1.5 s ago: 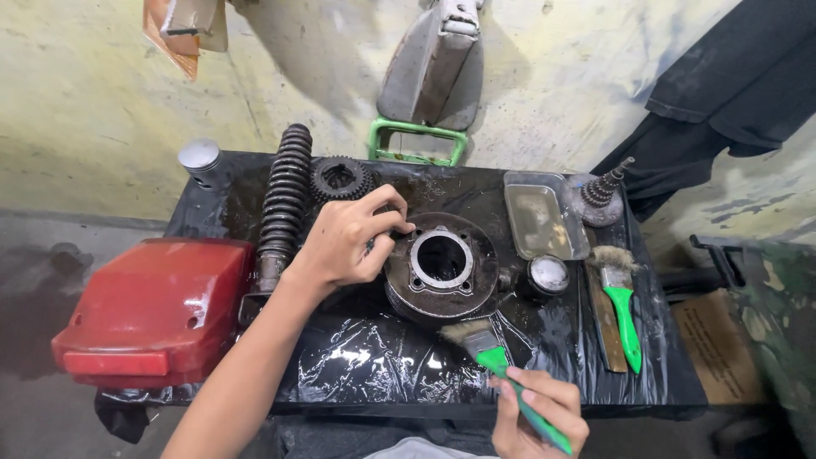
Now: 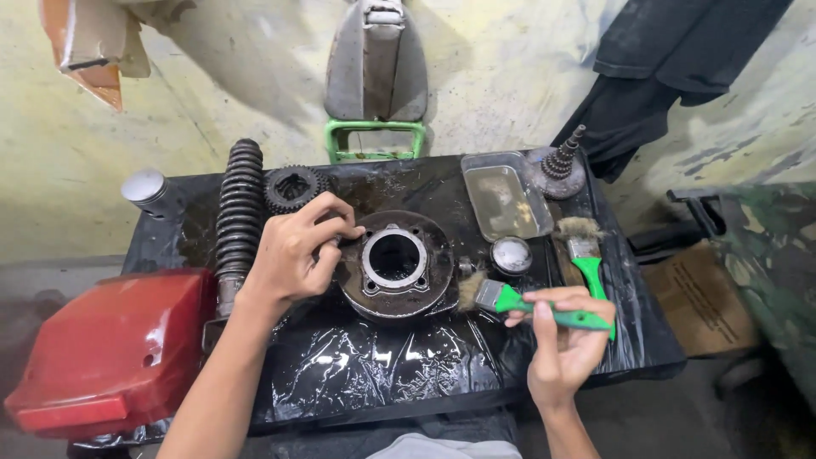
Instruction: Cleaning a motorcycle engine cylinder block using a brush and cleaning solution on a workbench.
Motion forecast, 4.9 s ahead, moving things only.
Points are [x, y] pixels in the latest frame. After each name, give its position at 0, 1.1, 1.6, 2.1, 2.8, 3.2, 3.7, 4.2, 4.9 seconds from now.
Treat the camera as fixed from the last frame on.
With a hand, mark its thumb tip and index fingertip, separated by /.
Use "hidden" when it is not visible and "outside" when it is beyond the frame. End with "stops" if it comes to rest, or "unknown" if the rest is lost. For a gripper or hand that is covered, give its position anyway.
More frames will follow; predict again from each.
green-handled paintbrush: [525, 305] [532, 189] [519, 234] [535, 268] [531, 264] [533, 265] [530, 281] [534, 310] [501, 240]
right hand: [543, 303]/[562, 305] [548, 172]/[555, 156] [540, 221]/[558, 218] [566, 255]/[582, 251] [560, 254]/[576, 251] [561, 256]/[578, 253] [556, 270]/[574, 272] [561, 303]/[581, 305] [517, 234]/[532, 228]

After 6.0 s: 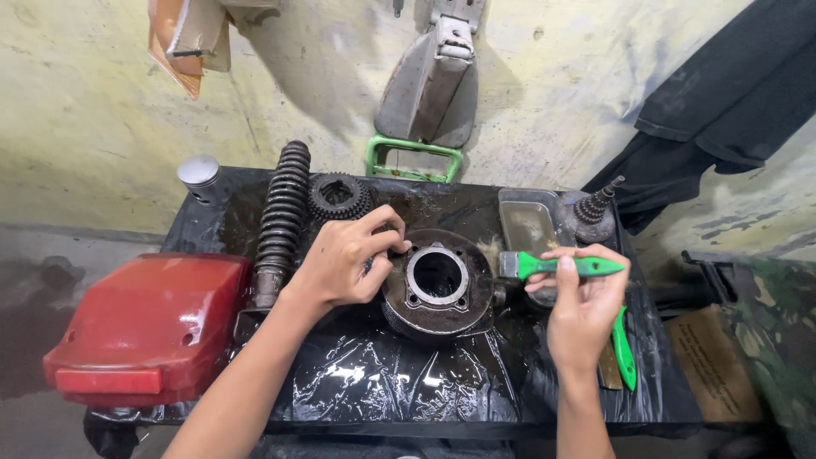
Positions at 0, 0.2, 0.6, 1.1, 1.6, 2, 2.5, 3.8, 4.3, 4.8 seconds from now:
green-handled paintbrush: [546, 265] [568, 292] [560, 334] [550, 267] [574, 336] [562, 338] [546, 267] [558, 286] [564, 338] [538, 291]
right hand: [569, 257]/[582, 253] [591, 284]/[609, 280] [583, 323]/[598, 322] [574, 262]/[589, 261] [602, 331]/[618, 334] [587, 332]/[602, 331] [568, 259]/[582, 259] [579, 280]/[596, 278] [585, 333]/[601, 335] [551, 286]/[561, 281]

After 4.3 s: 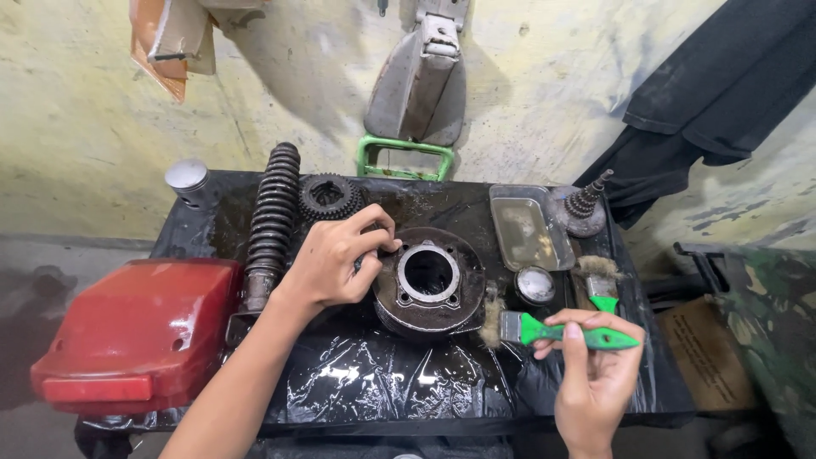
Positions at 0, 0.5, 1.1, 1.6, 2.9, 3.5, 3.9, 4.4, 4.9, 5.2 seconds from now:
green-handled paintbrush: [555, 333] [528, 287] [558, 300] [547, 335] [563, 329] [525, 258] [559, 305] [529, 293] [533, 248] [557, 305]
right hand: [575, 327]/[590, 328] [541, 281]/[551, 276] [575, 300]/[596, 299] [569, 332]/[581, 330] [586, 324]/[602, 325] [543, 247]/[550, 241] [580, 297]/[599, 296] [542, 280]/[552, 278] [550, 231]/[561, 224] [580, 295]/[598, 294]

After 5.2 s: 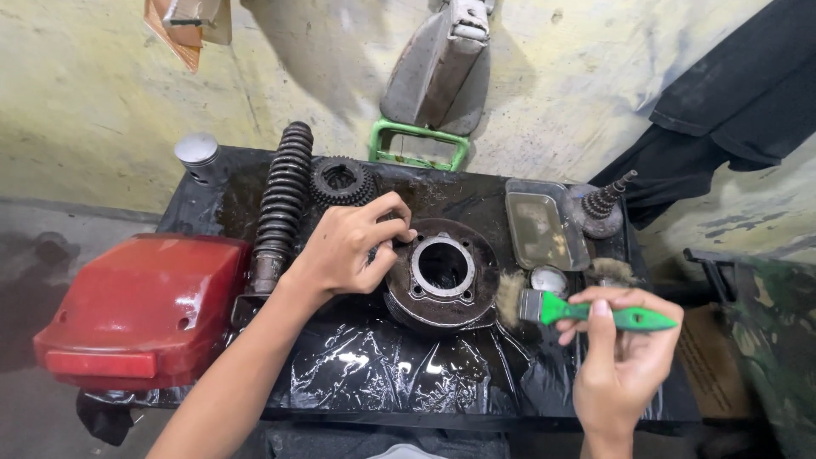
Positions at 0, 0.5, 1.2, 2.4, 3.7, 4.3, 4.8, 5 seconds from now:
green-handled paintbrush: [578, 311] [541, 276] [576, 287] [551, 253] [575, 327] [577, 316] [558, 231] [528, 203]
right hand: [602, 303]/[623, 303] [553, 262]/[565, 257] [601, 274]/[618, 273] [571, 238]/[583, 228] [604, 313]/[626, 322] [608, 303]/[631, 307] [587, 204]/[595, 194] [554, 176]/[560, 166]

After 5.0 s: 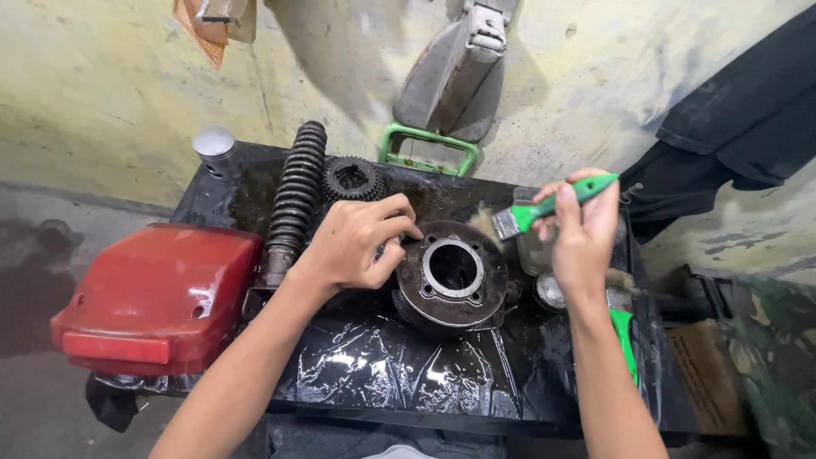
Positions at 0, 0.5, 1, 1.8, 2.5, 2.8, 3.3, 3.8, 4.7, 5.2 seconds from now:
green-handled paintbrush: [538, 210] [565, 247] [513, 199] [498, 195] [469, 202] [478, 284] [478, 251] [558, 235] [554, 238] [465, 297]
left hand: [398, 238]/[409, 242] [400, 238]/[406, 246] [392, 228]/[397, 235] [384, 198]/[386, 192] [387, 194]/[382, 194] [387, 194]/[382, 193] [390, 196]/[387, 196] [391, 196]/[387, 196] [384, 199]/[386, 198] [382, 203]/[386, 200]
right hand: [564, 185]/[570, 176] [595, 231]/[606, 224] [530, 179]/[534, 168] [516, 175]/[519, 173] [485, 188]/[487, 184] [503, 272]/[511, 263] [498, 228]/[515, 221] [580, 204]/[595, 199] [575, 208]/[589, 205] [483, 296]/[493, 290]

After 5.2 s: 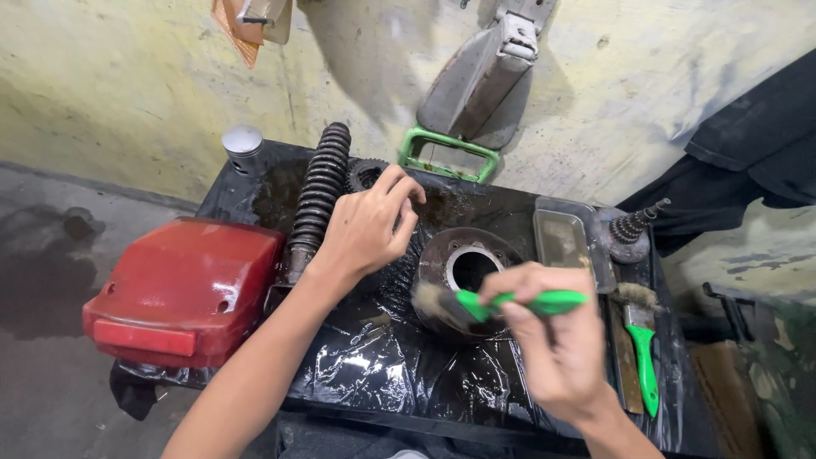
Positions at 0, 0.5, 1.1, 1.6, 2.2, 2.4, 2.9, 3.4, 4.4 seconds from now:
green-handled paintbrush: [496, 303] [549, 228] [562, 293] [463, 268] [530, 221] [472, 250] [581, 251] [488, 294] [491, 276]
right hand: [515, 304]/[525, 298] [561, 209]/[574, 200] [588, 269]/[602, 264] [481, 276]/[484, 266] [541, 202]/[551, 197] [482, 249]/[487, 248] [600, 229]/[611, 217] [512, 298]/[520, 294] [518, 271]/[524, 259]

